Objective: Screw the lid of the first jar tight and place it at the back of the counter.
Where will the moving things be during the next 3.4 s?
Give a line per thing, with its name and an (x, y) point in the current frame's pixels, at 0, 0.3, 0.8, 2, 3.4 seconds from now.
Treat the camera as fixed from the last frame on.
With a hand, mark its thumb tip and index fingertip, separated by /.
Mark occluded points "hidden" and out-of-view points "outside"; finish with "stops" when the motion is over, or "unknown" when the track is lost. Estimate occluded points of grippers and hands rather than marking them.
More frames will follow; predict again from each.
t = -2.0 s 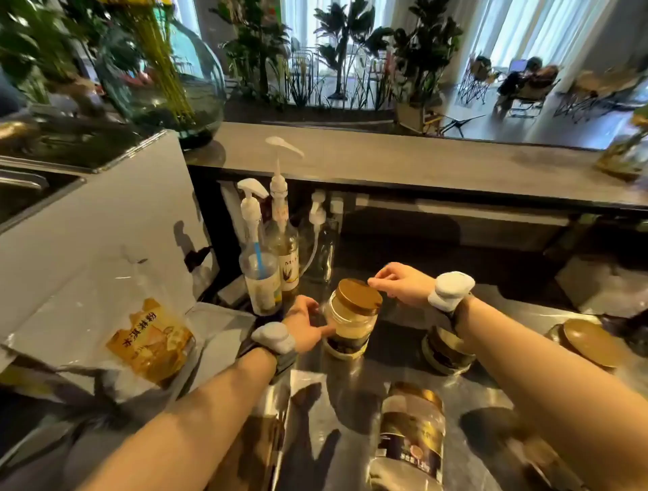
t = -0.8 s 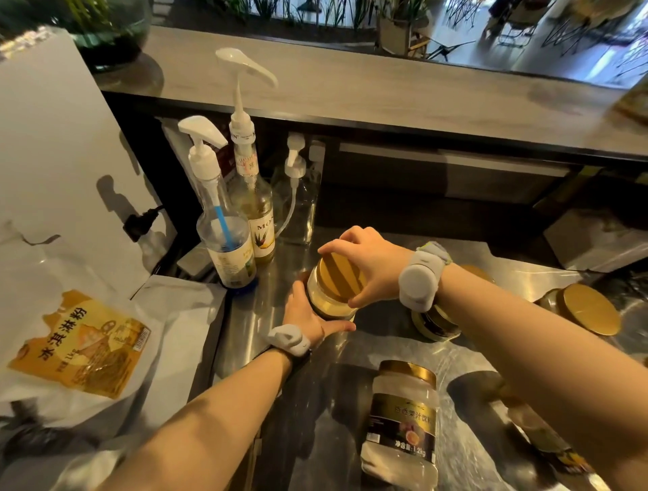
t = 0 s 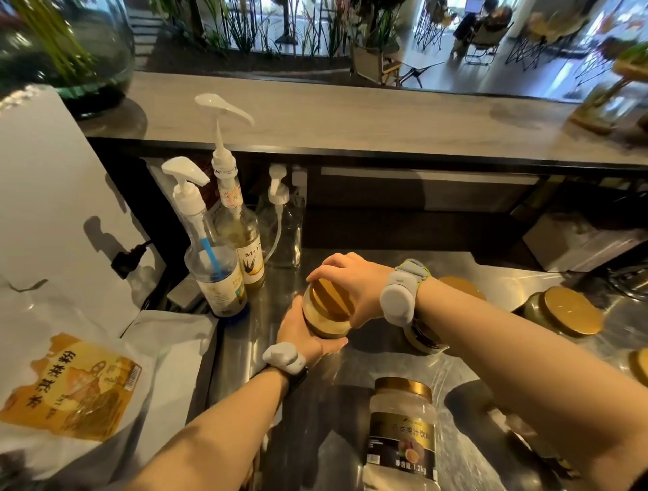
gold-lidded jar of cream powder: (329, 309) (340, 316) (347, 333) (367, 345) (366, 341)
left hand: (351, 338)/(318, 301) (357, 349)/(327, 300) (357, 369)/(327, 321) (370, 377)/(332, 306) (376, 384)/(337, 314)
right hand: (343, 323)/(308, 274) (364, 329)/(320, 282) (382, 344)/(326, 303) (412, 371)/(341, 302) (394, 358)/(342, 285)

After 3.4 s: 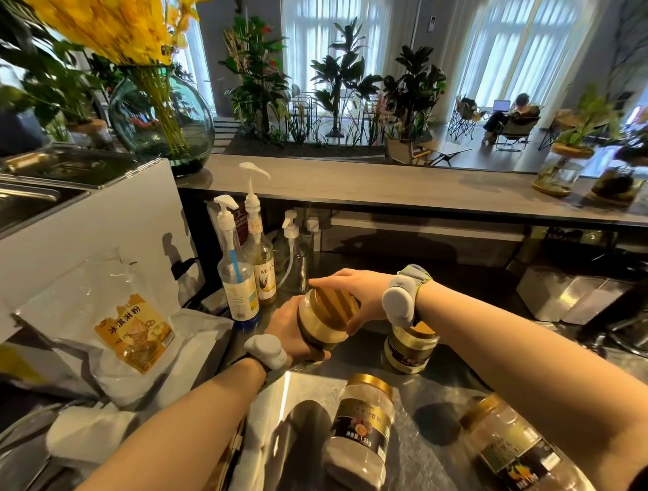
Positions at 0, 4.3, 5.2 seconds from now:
gold-lidded jar of cream powder: (326, 319) (330, 273) (328, 269)
left hand: (332, 356)/(313, 307) (318, 306)/(313, 293) (313, 303)/(310, 292)
right hand: (340, 328)/(312, 276) (340, 292)/(346, 285) unknown

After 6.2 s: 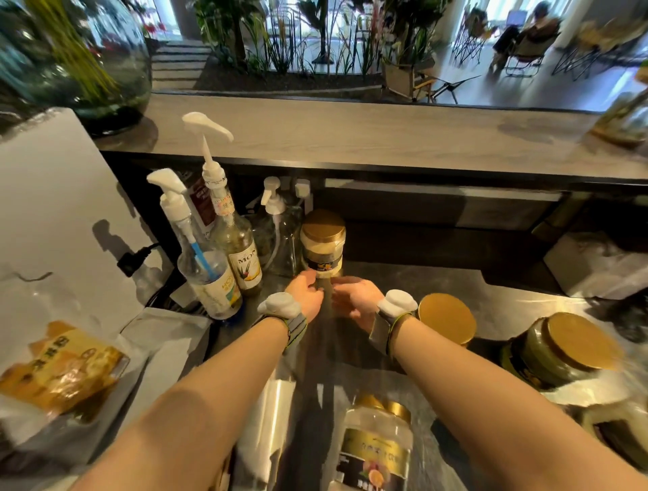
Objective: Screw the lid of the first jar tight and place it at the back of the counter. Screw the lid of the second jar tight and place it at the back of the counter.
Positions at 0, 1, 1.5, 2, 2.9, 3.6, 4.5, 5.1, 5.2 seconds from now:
gold-lidded jar of white powder: (373, 453) (366, 427) (363, 419) (347, 374) (354, 371) (356, 367) stops
left hand: (318, 287)/(314, 276) (386, 455)/(336, 423) outside/(347, 436) (380, 446)/(333, 378) (373, 457)/(349, 374) (373, 454)/(351, 372) (373, 456)/(349, 372) (375, 452)/(347, 370) (378, 447)/(350, 366)
right hand: (333, 292)/(329, 286) (398, 416)/(400, 403) (396, 417)/(402, 398) (386, 395)/(392, 362) (393, 392)/(380, 343) (413, 414)/(377, 334) (398, 395)/(381, 334) (393, 393)/(376, 333) (388, 387)/(373, 328)

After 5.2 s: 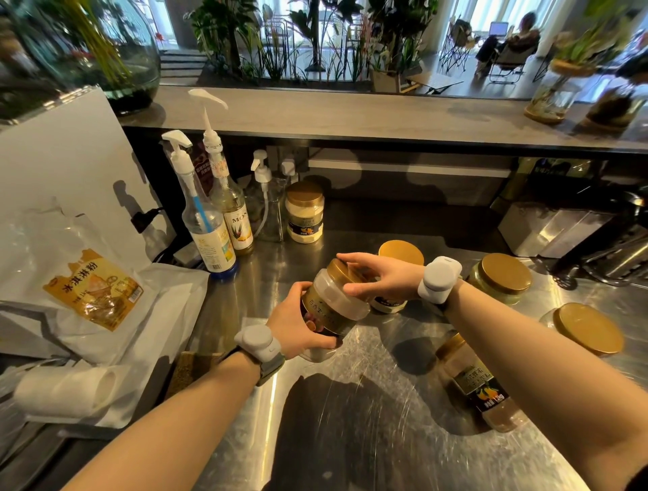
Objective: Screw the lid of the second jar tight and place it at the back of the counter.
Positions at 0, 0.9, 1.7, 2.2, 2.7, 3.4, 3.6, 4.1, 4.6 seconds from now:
gold-lidded jar of white powder: (331, 306) (337, 293) (335, 251) (344, 225) (346, 227) (345, 228) (345, 226) (343, 218) (343, 214)
left hand: (339, 339)/(320, 286) (341, 315)/(323, 272) (347, 275)/(318, 238) (348, 246)/(326, 222) (326, 244)/(321, 224) (326, 250)/(323, 240) (327, 250)/(323, 237) (325, 238)/(321, 223) (328, 236)/(321, 221)
right hand: (344, 288)/(337, 255) (329, 240)/(339, 240) (359, 202)/(357, 231) (356, 204)/(355, 215) (358, 207)/(358, 214) (360, 215)/(360, 227) (357, 212)/(361, 227) (356, 202)/(359, 214) (357, 199)/(356, 212)

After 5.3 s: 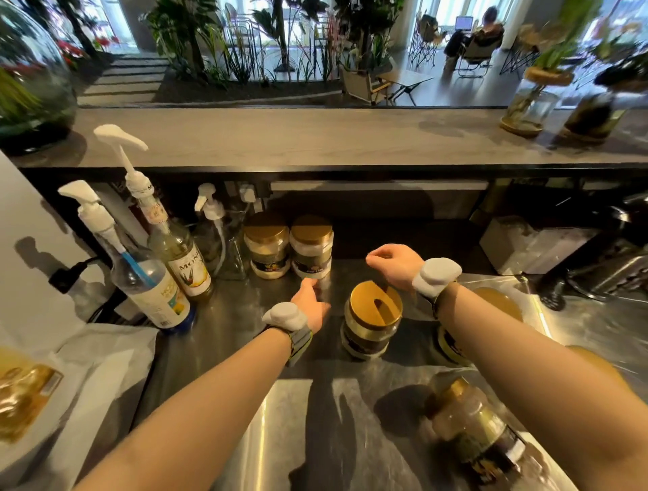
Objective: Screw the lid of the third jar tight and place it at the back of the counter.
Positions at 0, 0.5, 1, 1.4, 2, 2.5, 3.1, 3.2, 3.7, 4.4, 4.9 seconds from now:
gold-lidded jar of yellowish powder: (371, 320) (368, 318) (366, 302) (370, 290) (355, 347) (342, 411) (334, 421) (335, 418) (331, 407) (336, 388) (337, 385)
left hand: (325, 304)/(312, 281) (365, 352)/(344, 323) (389, 341)/(346, 309) (392, 322)/(356, 297) (367, 393)/(338, 338) (340, 476)/(322, 405) (331, 488)/(317, 416) (331, 483)/(315, 415) (330, 476)/(310, 401) (329, 457)/(313, 381) (330, 460)/(314, 381)
right hand: (366, 256)/(366, 256) (367, 311)/(369, 278) (370, 289)/(381, 267) (376, 265)/(390, 273) (374, 342)/(379, 320) (385, 451)/(341, 375) (352, 441)/(345, 371) (350, 431)/(351, 369) (358, 429)/(351, 373) (379, 428)/(345, 340) (376, 431)/(347, 336)

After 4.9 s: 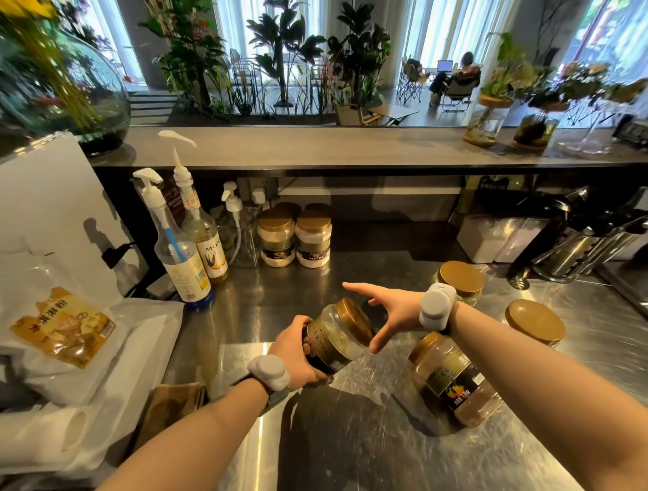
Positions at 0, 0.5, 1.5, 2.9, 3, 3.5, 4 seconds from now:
gold-lidded jar of yellowish powder: (337, 336) (334, 335) (333, 340) (356, 274) (355, 264) (365, 252) (356, 253)
left hand: (333, 380)/(319, 325) (330, 375)/(319, 324) (330, 384)/(315, 331) (376, 295)/(336, 277) (377, 283)/(334, 270) (359, 276)/(331, 254) (342, 275)/(335, 253)
right hand: (367, 346)/(345, 286) (365, 347)/(335, 289) (346, 325)/(343, 294) (387, 261)/(383, 277) (381, 270)/(379, 279) (381, 267)/(377, 263) (376, 255)/(370, 248)

